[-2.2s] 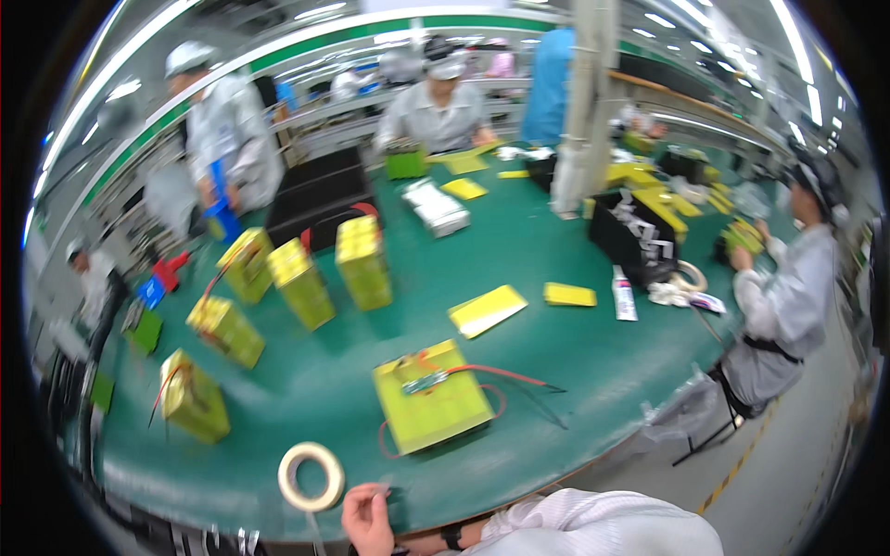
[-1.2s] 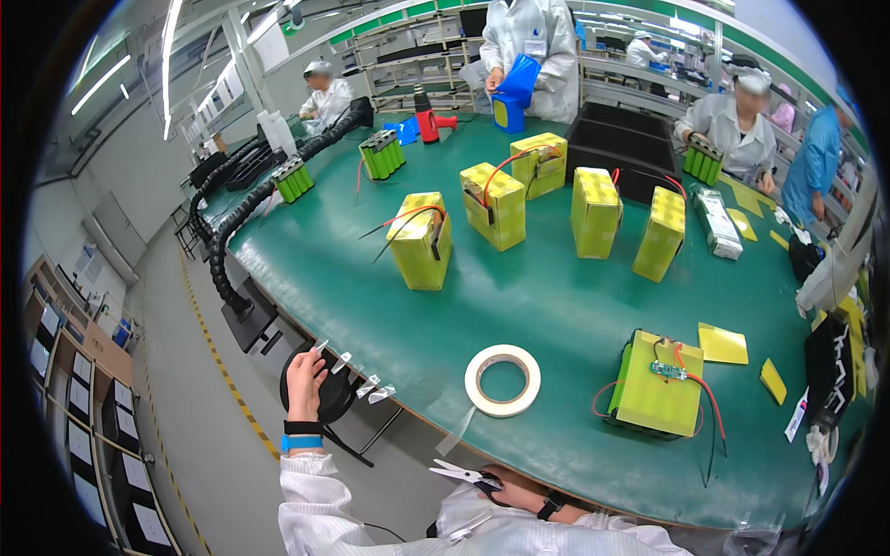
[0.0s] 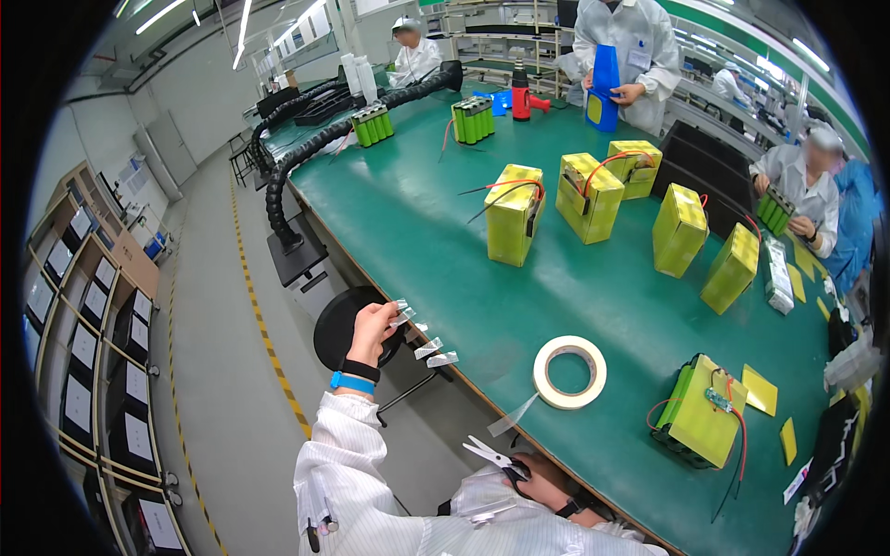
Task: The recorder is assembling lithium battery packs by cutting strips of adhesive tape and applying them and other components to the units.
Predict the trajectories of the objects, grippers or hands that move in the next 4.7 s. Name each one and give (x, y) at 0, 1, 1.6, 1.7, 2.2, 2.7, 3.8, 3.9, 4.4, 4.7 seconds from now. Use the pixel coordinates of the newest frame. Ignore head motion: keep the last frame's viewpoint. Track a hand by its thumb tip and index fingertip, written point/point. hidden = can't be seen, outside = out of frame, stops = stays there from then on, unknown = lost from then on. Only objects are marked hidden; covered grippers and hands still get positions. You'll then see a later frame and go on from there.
black-handled scissors: (501, 463) (500, 462) (501, 462) (501, 462) (499, 461) (499, 462) (507, 458) (504, 456) (492, 437) (495, 435)
left hand: (396, 301)/(393, 309) (383, 294)/(381, 304) (394, 299)/(389, 311) (396, 300)/(391, 315) (369, 309)/(376, 332) (421, 361)/(426, 355) (459, 417)/(458, 418) stops
right hand: (503, 481)/(511, 461) (501, 481)/(509, 460) (500, 481)/(510, 459) (501, 481)/(511, 459) (500, 480)/(510, 456) (501, 482)/(510, 457) (498, 486)/(500, 455) (496, 482)/(497, 454) (483, 463)/(483, 432) (484, 461)/(487, 435)

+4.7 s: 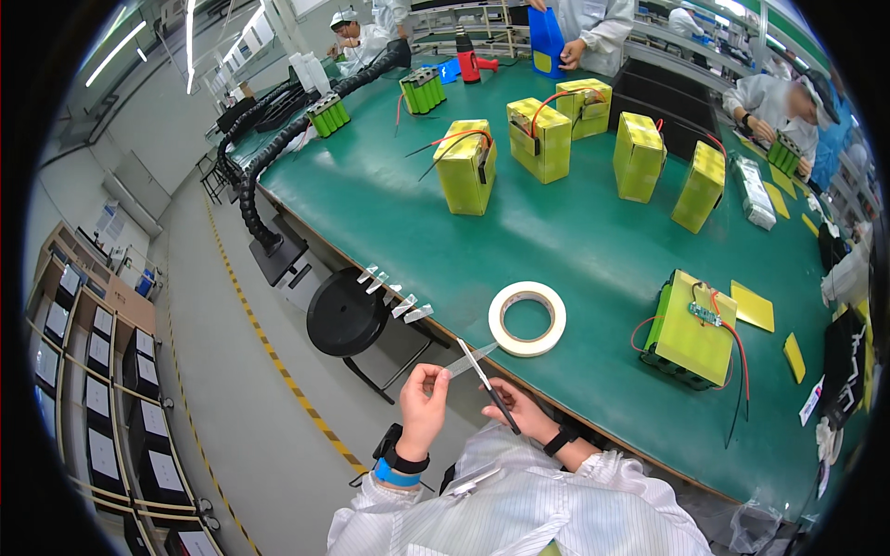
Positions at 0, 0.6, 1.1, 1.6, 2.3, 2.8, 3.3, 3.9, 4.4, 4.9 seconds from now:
black-handled scissors: (488, 385) (496, 387) (501, 391) (502, 391) (497, 393) (496, 387) (491, 403) (522, 424) (500, 338) (494, 328)
short strip of clear tape: hidden (365, 306) (360, 264) stops
left hand: (446, 370)/(445, 374) (352, 306)/(357, 312) (356, 261)/(353, 268) (365, 264)/(361, 277) (381, 296)/(374, 293) (484, 356)/(483, 345) (480, 351)/(477, 348) (478, 350)/(475, 352) (479, 360)/(473, 347) (478, 364)/(467, 341)
right hand: (481, 412)/(481, 387) (490, 416)/(495, 379) (494, 418)/(499, 384) (494, 421)/(497, 387) (490, 424)/(493, 386) (491, 420)/(503, 368) (488, 444)/(495, 398) (517, 464)/(504, 431) (513, 375)/(535, 331) (510, 357)/(520, 316)

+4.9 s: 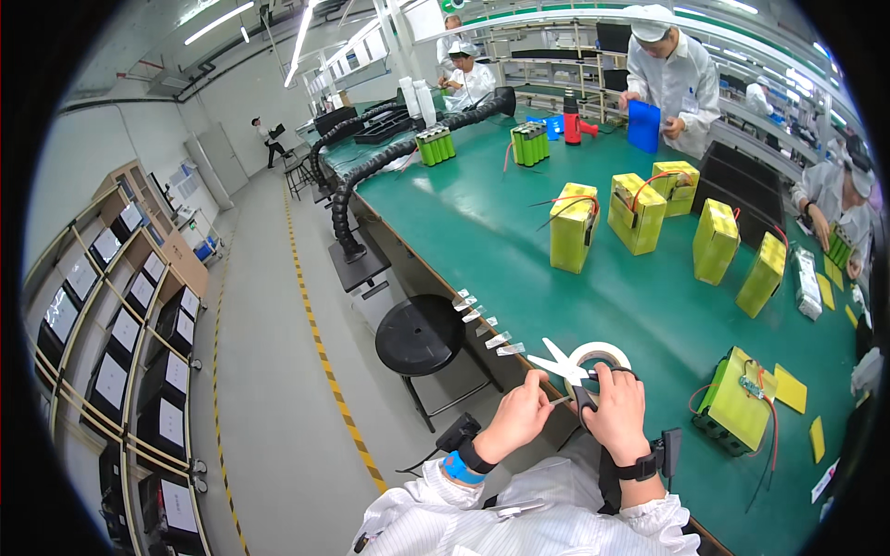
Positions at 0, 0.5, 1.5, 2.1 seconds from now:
black-handled scissors: (573, 374) (582, 356) (557, 459) (550, 430)
white tape roll: (599, 371) (594, 365) (620, 362) (620, 362)
left hand: (549, 404)/(545, 381) (532, 412)/(532, 404) (517, 394)/(521, 408) (517, 392)/(519, 406)
right hand: (580, 403)/(599, 367) (591, 384)/(608, 352) (547, 481)/(551, 461) (541, 451)/(542, 431)

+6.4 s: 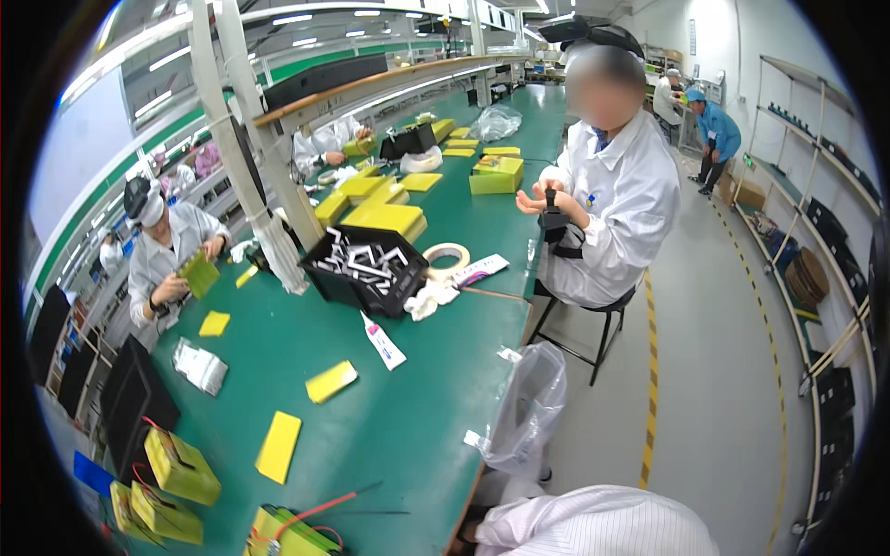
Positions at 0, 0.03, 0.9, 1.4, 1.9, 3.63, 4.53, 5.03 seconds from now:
black-handled scissors: hidden hidden hidden hidden (455, 516) (419, 459) (418, 454) (409, 469)
right hand: (473, 537)/(478, 536) (472, 535)/(477, 535) (485, 514)/(490, 514) (464, 508)/(467, 506) (482, 512)/(474, 504) (428, 495)/(401, 471) (423, 484)/(402, 467) (413, 494)/(401, 482)

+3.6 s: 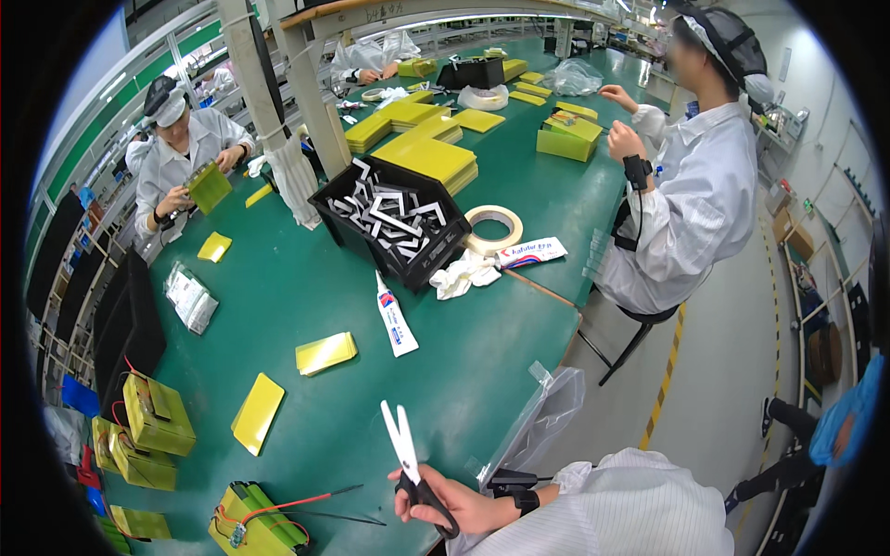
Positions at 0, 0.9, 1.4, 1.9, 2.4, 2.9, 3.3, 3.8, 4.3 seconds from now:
black-handled scissors: (412, 470) (412, 466) (399, 480) (398, 492) (424, 466) (387, 519) (424, 482) (461, 451) (463, 438)
yellow-green battery pack with circuit board: (257, 523) (257, 523) (257, 523) (257, 523) (257, 523) (257, 523) (260, 532) (257, 524) (246, 503)
left hand: outside outside outside outside outside outside outside outside (281, 547)/(253, 541)
right hand: (413, 513)/(389, 477) (410, 500)/(391, 472) (397, 511)/(387, 489) (405, 522)/(387, 495) (424, 500)/(409, 463) (401, 555)/(375, 518) (427, 520)/(405, 482) (449, 484)/(438, 442) (448, 473)/(440, 432)

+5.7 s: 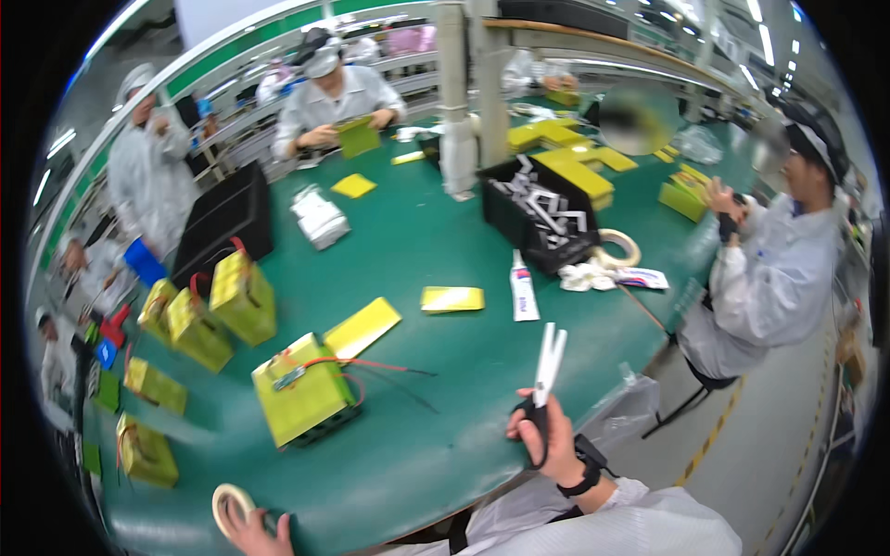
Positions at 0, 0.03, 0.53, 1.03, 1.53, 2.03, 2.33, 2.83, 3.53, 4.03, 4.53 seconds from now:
black-handled scissors: (540, 396) (540, 396) (553, 383) (526, 393) (544, 424) (240, 525) (245, 520) (268, 500) outside outside outside
white tape roll: (236, 512) (235, 512) (239, 512) (256, 520) (264, 519) (267, 518) (262, 518) (293, 504) stops
left hand: (270, 518)/(249, 508) (271, 520)/(255, 512) (266, 519)/(242, 515) (290, 530)/(272, 527) outside outside outside outside stops
right hand: (518, 423)/(521, 391) (518, 421)/(521, 391) (541, 401)/(535, 377) (514, 418)/(506, 385) (528, 457)/(517, 407) (273, 536)/(243, 514) (273, 525)/(247, 508) (298, 506)/(275, 488) outside outside outside

